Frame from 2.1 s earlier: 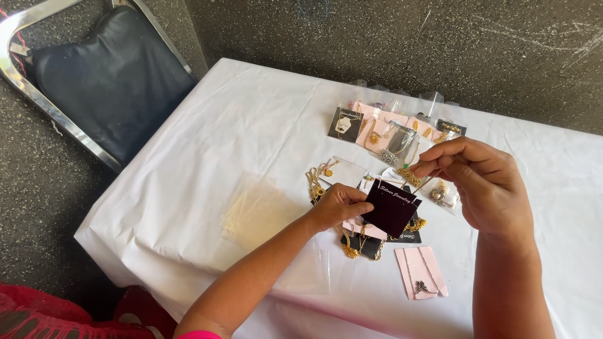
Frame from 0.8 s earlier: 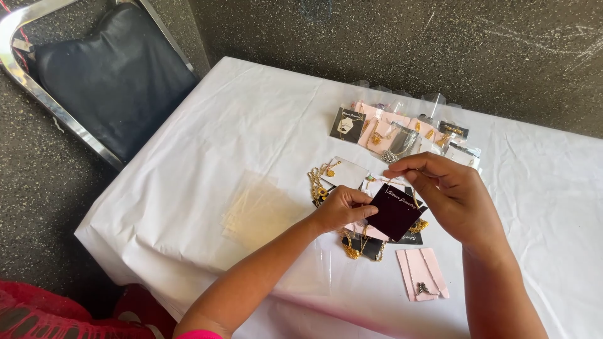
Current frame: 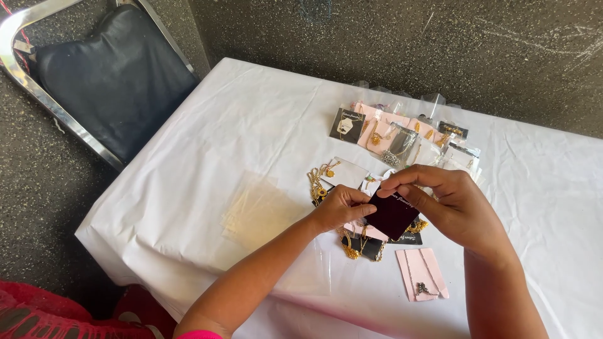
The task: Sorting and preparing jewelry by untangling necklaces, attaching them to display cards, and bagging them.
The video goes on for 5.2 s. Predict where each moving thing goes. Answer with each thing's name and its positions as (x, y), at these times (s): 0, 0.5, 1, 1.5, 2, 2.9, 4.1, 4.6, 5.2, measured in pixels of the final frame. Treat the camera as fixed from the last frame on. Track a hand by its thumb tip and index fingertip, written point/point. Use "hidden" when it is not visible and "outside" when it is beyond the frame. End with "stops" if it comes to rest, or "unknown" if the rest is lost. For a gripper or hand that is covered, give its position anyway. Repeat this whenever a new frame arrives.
black jewelry display card with pale back: (392, 216) (387, 214) (369, 189) (361, 178) (344, 159) (350, 160) (364, 183) (367, 185) (369, 199)
gold chain necklace with round pendant: (403, 195) (399, 193) (389, 192) (377, 199) (359, 200) (348, 179) (369, 185) (371, 191) (377, 199)
small clear plastic bag: (358, 223) (355, 221) (345, 208) (340, 204) (327, 192) (325, 191) (338, 202) (337, 207) (336, 213)
left hand: (375, 210)/(372, 216) (373, 207)/(372, 213) (355, 185)/(333, 196) (347, 177)/(347, 175) (328, 157)/(326, 169) (330, 163)/(334, 167) (347, 174)/(352, 175) (352, 179)/(358, 178) (359, 189)/(363, 189)
right hand: (401, 185)/(384, 192) (410, 192)/(393, 199) (430, 232)/(401, 236) (422, 253)/(388, 245) (388, 258)/(362, 258) (337, 221)/(321, 205) (374, 153)/(370, 150) (373, 157)/(371, 151) (407, 189)/(401, 187)

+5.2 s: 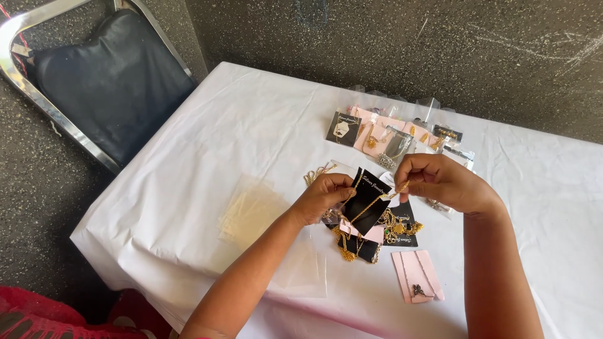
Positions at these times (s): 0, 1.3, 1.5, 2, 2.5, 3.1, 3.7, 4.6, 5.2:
black jewelry display card with pale back: (366, 202) (364, 201) (366, 196) (359, 181) (361, 190) (361, 182) (362, 198) (362, 172) (373, 179)
gold chain necklace with round pendant: (373, 202) (368, 206) (371, 199) (362, 178) (363, 185) (363, 179) (358, 201) (366, 177) (378, 182)
left hand: (356, 192)/(360, 191) (354, 191)/(357, 193) (350, 187)/(355, 187) (344, 176)/(349, 176) (345, 179)/(350, 177) (344, 175)/(348, 171) (352, 197)/(365, 187) (348, 182)/(345, 172) (354, 182)/(353, 171)
right hand: (403, 191)/(397, 189) (373, 183)/(362, 160) (384, 171)/(375, 161) (379, 186)/(382, 167) (382, 187)/(382, 174) (379, 177)/(378, 164) (383, 185)/(376, 178) (376, 178)/(369, 149) (385, 178)/(377, 163)

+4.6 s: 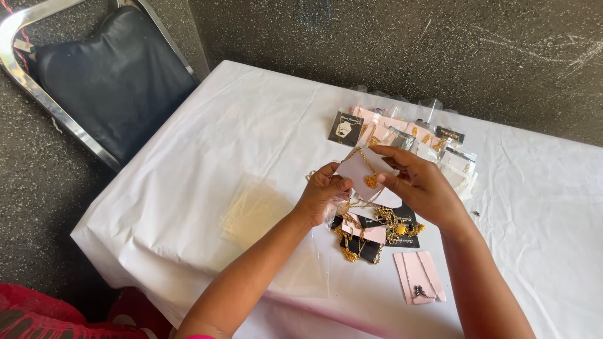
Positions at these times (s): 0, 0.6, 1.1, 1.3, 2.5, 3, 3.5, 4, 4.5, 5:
black jewelry display card with pale back: (365, 172) (376, 179) (390, 173) (395, 170) (394, 169) (391, 168) (380, 168) stops
gold chain necklace with round pendant: (369, 177) (381, 182) (396, 177) (400, 175) (398, 175) (396, 174) (385, 176) stops
small clear plastic bag: (334, 209) (340, 212) (338, 201) (348, 198) (357, 213) (361, 214) (362, 215) (368, 216) stops
left hand: (350, 182)/(348, 172) (357, 182)/(356, 171) (335, 185)/(353, 180) (353, 189)/(354, 186) (365, 197)/(364, 194) (366, 195)/(370, 194) (367, 196)/(371, 194) (367, 198)/(373, 196) stops
right hand: (379, 178)/(373, 149) (388, 178)/(381, 163) (403, 174)/(399, 158) (408, 171)/(405, 154) (407, 168)/(406, 150) (403, 166)/(404, 149) (394, 169)/(394, 152) (399, 166)/(401, 149) (400, 166)/(400, 152) (396, 169)/(397, 154)

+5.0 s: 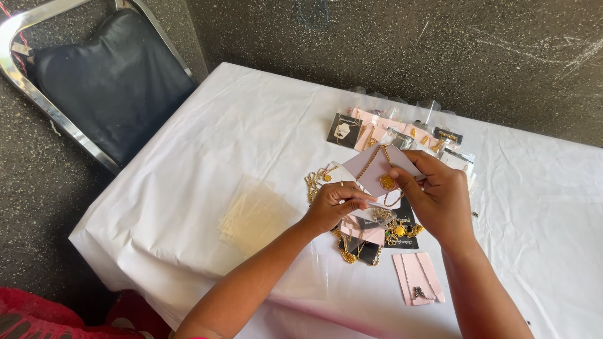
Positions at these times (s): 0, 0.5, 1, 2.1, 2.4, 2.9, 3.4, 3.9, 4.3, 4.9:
small clear plastic bag: (367, 218) (363, 217) (361, 215) (369, 218) (367, 220) (358, 213) (351, 205) (353, 202) (353, 201) (348, 202)
left hand: (368, 204)/(372, 199) (365, 201)/(369, 195) (364, 199)/(367, 193) (371, 210)/(373, 203) (376, 214)/(370, 214) (364, 196)/(360, 199) (356, 189)/(358, 181) (356, 188)/(359, 180) (355, 188)/(359, 180) (352, 183)/(355, 178)
right hand: (394, 170)/(395, 156) (395, 171)/(395, 155) (396, 171)/(397, 155) (393, 171)/(396, 158) (387, 173)/(388, 160) (390, 168)/(392, 157) (396, 164)/(393, 161) (403, 157)/(400, 156) (406, 153)/(404, 152) (393, 161)/(392, 160)

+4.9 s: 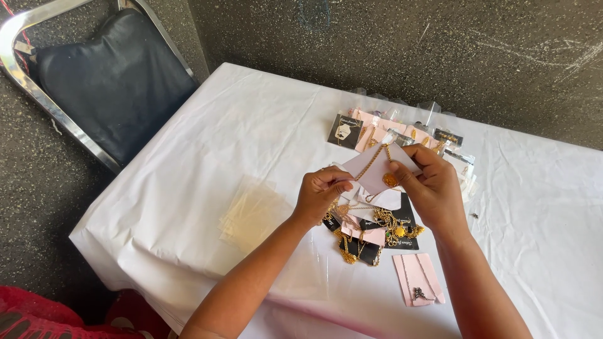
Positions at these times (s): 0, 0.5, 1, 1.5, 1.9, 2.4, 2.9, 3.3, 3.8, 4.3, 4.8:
black jewelry display card with pale back: (380, 169) (376, 171) (376, 173) (381, 171) (382, 171) (376, 176) (368, 186) (363, 191) (359, 188) (355, 200) (361, 195)
gold chain necklace with round pendant: (388, 176) (385, 178) (386, 179) (389, 178) (392, 178) (384, 182) (376, 188) (372, 189) (362, 188) (357, 198) (366, 190)
left hand: (353, 184)/(356, 179) (359, 190)/(355, 192) (355, 185)/(355, 185) (353, 183)/(357, 184) (352, 179)/(361, 183) (350, 180)/(357, 179) (355, 184)/(361, 178) (362, 194)/(369, 194) (355, 189)/(360, 193) (359, 184)/(355, 197) (356, 186)/(375, 189)
right hand: (394, 162)/(393, 161) (390, 164)/(389, 160) (388, 168)/(388, 162) (394, 166)/(395, 160) (397, 166)/(397, 161) (387, 174)/(385, 166) (380, 179)/(372, 170) (372, 179)/(369, 167) (379, 173)/(367, 166) (369, 197)/(360, 180) (376, 183)/(370, 170)

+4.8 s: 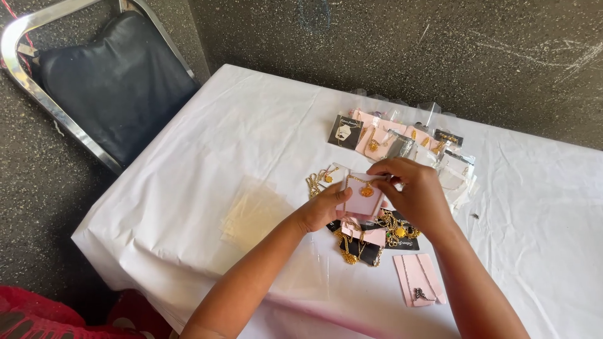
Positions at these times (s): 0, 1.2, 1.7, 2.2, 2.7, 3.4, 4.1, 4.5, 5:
black jewelry display card with pale back: (361, 196) (355, 201) (357, 202) (358, 206) (357, 204) (359, 207) (353, 201) (354, 205) (353, 207)
gold chain necklace with round pendant: (366, 191) (362, 195) (364, 193) (362, 188) (377, 190) (376, 193) (363, 199) (362, 202) (360, 203)
left hand: (356, 187)/(374, 190) (345, 181)/(382, 194) (346, 181)/(381, 204) (347, 181)/(383, 209) (347, 181)/(384, 207) (350, 183)/(379, 220) (339, 177)/(379, 201) stops
right hand: (376, 184)/(370, 171) (367, 188)/(360, 180) (375, 187)/(371, 176) (372, 191)/(366, 183) (384, 187)/(371, 182) (382, 188)/(372, 183) (379, 191)/(370, 182) (377, 197)/(368, 185) (373, 200)/(364, 186)

